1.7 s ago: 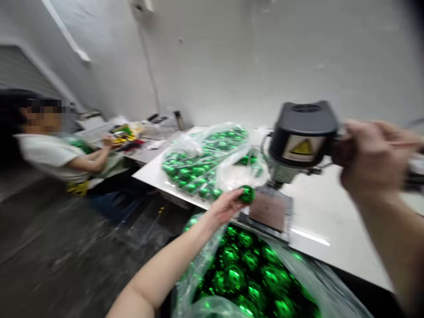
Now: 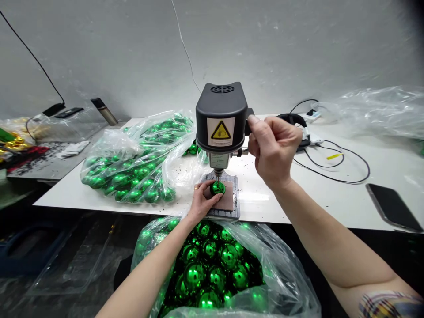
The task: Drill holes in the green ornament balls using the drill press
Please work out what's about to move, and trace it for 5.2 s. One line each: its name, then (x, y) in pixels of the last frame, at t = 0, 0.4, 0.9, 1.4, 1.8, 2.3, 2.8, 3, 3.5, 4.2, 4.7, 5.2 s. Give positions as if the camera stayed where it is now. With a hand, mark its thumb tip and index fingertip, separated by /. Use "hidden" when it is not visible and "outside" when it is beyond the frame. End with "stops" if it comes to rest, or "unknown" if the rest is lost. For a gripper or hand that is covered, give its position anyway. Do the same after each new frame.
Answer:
drill press feed lever: (260, 146) (256, 167) (252, 172) (258, 134) (257, 136) (256, 133) (258, 136) (257, 137) (262, 137) (261, 139) (261, 138) (261, 145)
shiny green ornament ball: (217, 189) (217, 189) (217, 190) (228, 237) (252, 279) stops
shiny green ornament ball: hidden hidden hidden hidden hidden hidden (184, 159) (182, 157) (197, 182) (210, 184) (218, 186) (219, 189)
left hand: (221, 195)/(216, 182) (221, 195)/(216, 182) (221, 195)/(215, 182) (234, 241)/(228, 222) (220, 217)/(230, 216) unknown
right hand: (250, 121)/(265, 151) (243, 166)/(266, 186) (240, 177)/(261, 195) (251, 96)/(266, 127) (248, 103)/(264, 132) (247, 109)/(258, 138) (249, 108)/(259, 138) (249, 109)/(260, 139) (250, 107)/(264, 138) (252, 102)/(264, 135) (254, 101)/(265, 136) (250, 116)/(262, 148)

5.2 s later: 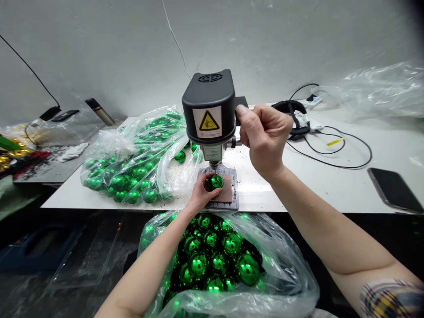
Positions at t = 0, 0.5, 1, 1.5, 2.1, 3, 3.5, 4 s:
drill press feed lever: (250, 134) (249, 138) (248, 146) (245, 160) (247, 125) (247, 125) (250, 126) (251, 128)
shiny green ornament ball: (216, 182) (216, 183) (216, 182) (215, 182) (218, 219) (228, 290) stops
shiny green ornament ball: (180, 156) (180, 156) (180, 156) (180, 156) (180, 156) (182, 163) (184, 168) (203, 178)
left hand: (222, 188)/(215, 175) (224, 187)/(214, 175) (221, 187)/(213, 175) (222, 187)/(214, 176) (227, 229)/(219, 212) (187, 159)/(188, 155) (178, 163)/(184, 163) (205, 179)/(200, 172)
right hand: (237, 105)/(252, 138) (237, 108)/(254, 142) (238, 128)/(257, 156) (235, 163)/(255, 183) (241, 90)/(260, 115) (236, 96)/(254, 125) (237, 92)/(256, 123) (239, 90)/(257, 121)

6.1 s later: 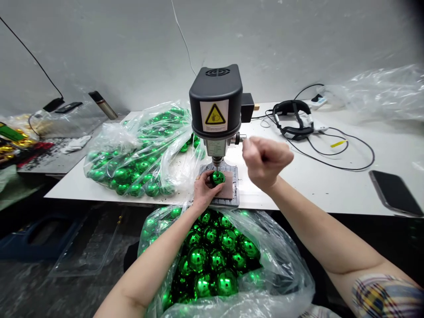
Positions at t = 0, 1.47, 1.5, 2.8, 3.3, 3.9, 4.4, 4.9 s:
drill press feed lever: (254, 148) (255, 127) (255, 127) (257, 129) (255, 131) (252, 143) (249, 157) (255, 142)
shiny green ornament ball: (217, 178) (216, 284) stops
shiny green ornament ball: hidden (192, 149) (192, 150) (218, 178) (217, 178) stops
left hand: (223, 185)/(214, 172) (196, 154)/(194, 145) (196, 154)/(194, 145) (225, 183)/(218, 171) stops
right hand: (246, 142)/(261, 166) (246, 99)/(259, 134) (245, 99)/(259, 134) (249, 101)/(260, 133) (248, 104)/(258, 134) (246, 128)/(261, 155) (239, 158)/(259, 177) (247, 121)/(262, 149)

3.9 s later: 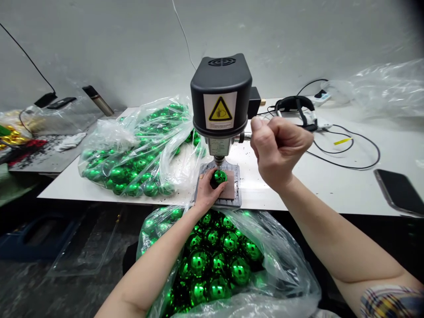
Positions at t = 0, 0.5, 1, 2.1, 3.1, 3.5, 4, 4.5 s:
drill press feed lever: (261, 141) (257, 156) (265, 140) (264, 120) (266, 126) stops
shiny green ornament ball: (219, 178) (219, 178) (216, 179) (261, 274) stops
shiny green ornament ball: hidden hidden hidden hidden (188, 148) (189, 170) (211, 174) (219, 177)
left hand: (225, 182)/(218, 169) (226, 182)/(219, 169) (224, 180)/(217, 169) (187, 166)/(196, 166) (188, 148)/(191, 144) (187, 165)/(187, 166) (215, 177)/(207, 169) (225, 183)/(217, 170)
right hand: (255, 123)/(272, 154) (245, 157)/(268, 178) (257, 115)/(272, 148) (253, 85)/(273, 121) (256, 93)/(269, 134) (258, 94)/(269, 133) (262, 89)/(270, 133) (259, 91)/(273, 133)

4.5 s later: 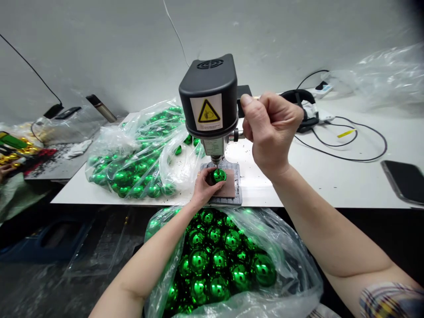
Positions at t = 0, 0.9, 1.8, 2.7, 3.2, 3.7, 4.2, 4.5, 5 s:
drill press feed lever: (253, 127) (250, 135) (247, 159) (250, 113) (252, 117) (254, 120) (249, 119) (250, 120) (252, 123)
shiny green ornament ball: (219, 177) (219, 178) (218, 179) (234, 251) (236, 257) (230, 261) stops
shiny green ornament ball: hidden hidden hidden hidden hidden hidden hidden (186, 146) (193, 174)
left hand: (225, 182)/(217, 169) (225, 183)/(215, 172) (225, 182)/(215, 173) (237, 261)/(234, 234) (240, 279)/(246, 261) (204, 194)/(209, 189) (186, 148)/(186, 146) (193, 147)/(192, 144) (189, 170)/(189, 166)
right hand: (242, 93)/(262, 132) (243, 107)/(263, 140) (236, 163)/(257, 181) (246, 75)/(264, 103) (245, 77)/(269, 104) (238, 83)/(260, 117) (237, 89)/(253, 125) (239, 91)/(255, 129) (243, 92)/(260, 127)

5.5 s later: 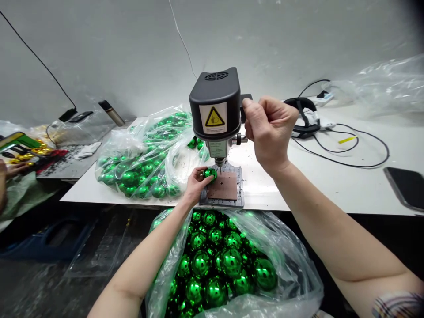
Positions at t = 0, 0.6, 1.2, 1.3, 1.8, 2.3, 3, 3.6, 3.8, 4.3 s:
drill press feed lever: (255, 129) (254, 129) (253, 131) (253, 131) (253, 137) (250, 153) (254, 126) (253, 122) stops
shiny green ornament ball: (210, 174) (220, 179) (221, 178) (221, 178) (222, 179) (222, 179) (221, 181) (206, 284) stops
left hand: (214, 176)/(207, 169) (225, 186)/(218, 172) (227, 183)/(221, 171) (227, 183)/(221, 172) (230, 184)/(219, 174) (230, 184)/(220, 174) (228, 184)/(217, 174) (218, 304)/(207, 272) (193, 205)/(192, 211) (190, 158)/(188, 154)
right hand: (242, 98)/(260, 131) (244, 100)/(261, 134) (242, 103)/(263, 135) (244, 106)/(263, 136) (243, 111)/(259, 142) (244, 147)/(264, 168) (244, 98)/(263, 126) (247, 88)/(263, 113) (246, 95)/(262, 118) (243, 99)/(256, 123)

